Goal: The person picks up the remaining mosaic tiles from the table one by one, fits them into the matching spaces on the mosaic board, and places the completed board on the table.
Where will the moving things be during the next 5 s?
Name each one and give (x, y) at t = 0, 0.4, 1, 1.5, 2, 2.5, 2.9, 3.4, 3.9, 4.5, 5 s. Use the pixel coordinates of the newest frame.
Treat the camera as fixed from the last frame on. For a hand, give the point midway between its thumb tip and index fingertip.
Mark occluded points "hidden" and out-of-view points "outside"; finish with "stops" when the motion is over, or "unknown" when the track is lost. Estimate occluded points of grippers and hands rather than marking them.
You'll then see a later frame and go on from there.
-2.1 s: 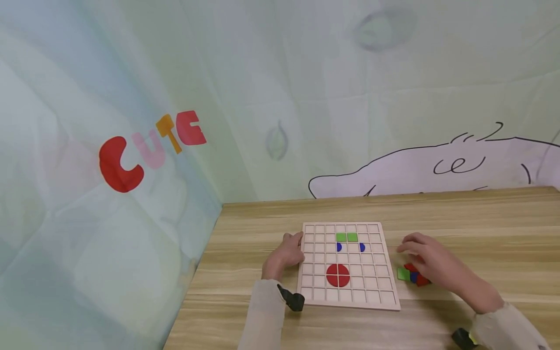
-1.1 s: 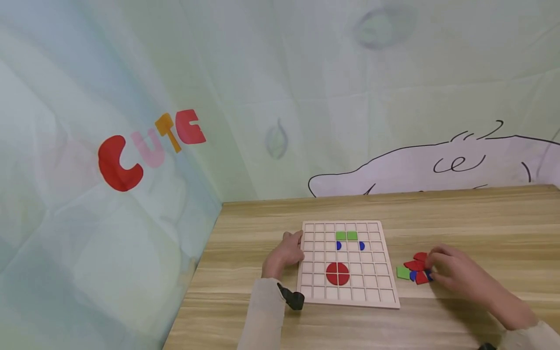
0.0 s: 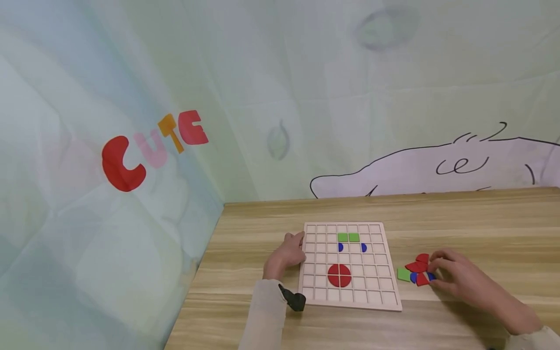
blue semicircle tile: (431, 276) (430, 271) (405, 260) (381, 252) (363, 252) (347, 254) (343, 254) stops
right hand: (415, 279) (415, 274) (391, 263) (369, 254) (349, 253) (334, 255) stops

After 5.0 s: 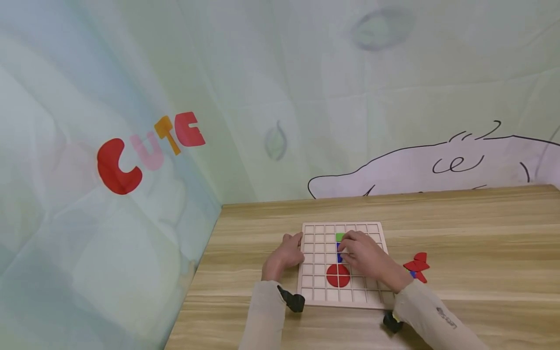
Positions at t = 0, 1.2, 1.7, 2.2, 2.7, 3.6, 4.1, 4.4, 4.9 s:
red quarter-circle tile: (422, 278) (422, 278) (422, 278) (419, 276) (420, 276) (409, 267) (391, 265) (379, 267) (362, 276)
right hand: (329, 254) (364, 249) (387, 258) (404, 274) (405, 277) (398, 269) (377, 266) (367, 267) (349, 276)

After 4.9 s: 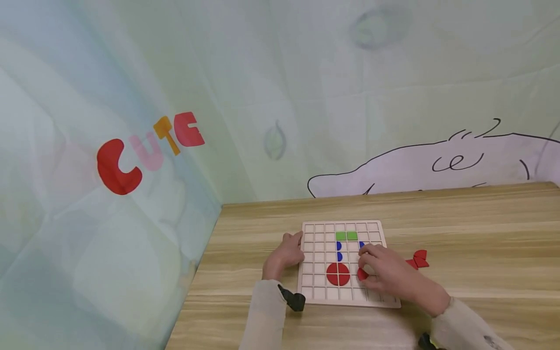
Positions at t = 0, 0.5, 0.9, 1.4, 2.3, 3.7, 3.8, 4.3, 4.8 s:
right hand: (349, 275) (345, 279) (345, 279) (346, 280) (349, 278) (398, 261) (401, 262) (408, 263) (409, 264)

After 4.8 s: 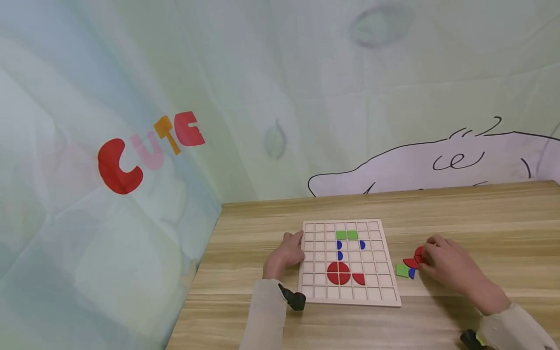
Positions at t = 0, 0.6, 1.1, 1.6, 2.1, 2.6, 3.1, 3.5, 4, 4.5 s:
red quarter-circle tile: (421, 260) (417, 255) (400, 254) (379, 257) (365, 262) (358, 266) stops
right hand: (409, 263) (405, 258) (389, 255) (368, 259) (353, 265) (346, 266) (346, 267) (348, 266) (352, 262) (366, 256)

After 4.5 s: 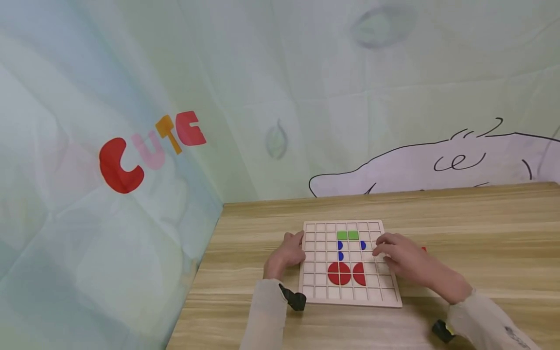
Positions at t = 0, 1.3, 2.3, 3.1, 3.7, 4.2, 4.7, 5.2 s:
red quarter-circle tile: (411, 263) (411, 263) (409, 262) (400, 259) (383, 272) (373, 280) stops
right hand: (367, 256) (403, 261) (399, 263) (390, 261) (371, 272) (361, 279) stops

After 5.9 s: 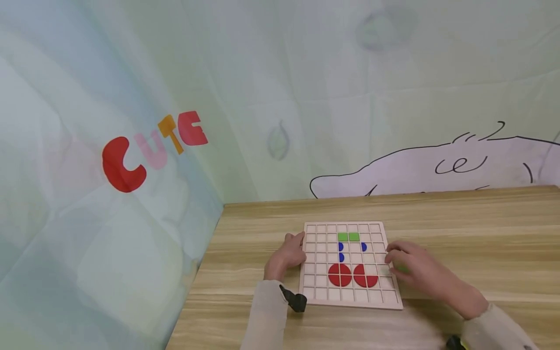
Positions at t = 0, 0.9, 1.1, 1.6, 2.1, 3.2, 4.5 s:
red quarter-circle tile: (422, 254) (422, 254) (422, 254) (422, 255) (424, 254) (395, 255) (371, 268)
right hand: (376, 266) (411, 252) (410, 253) (411, 254) (411, 256) (383, 257) (361, 269)

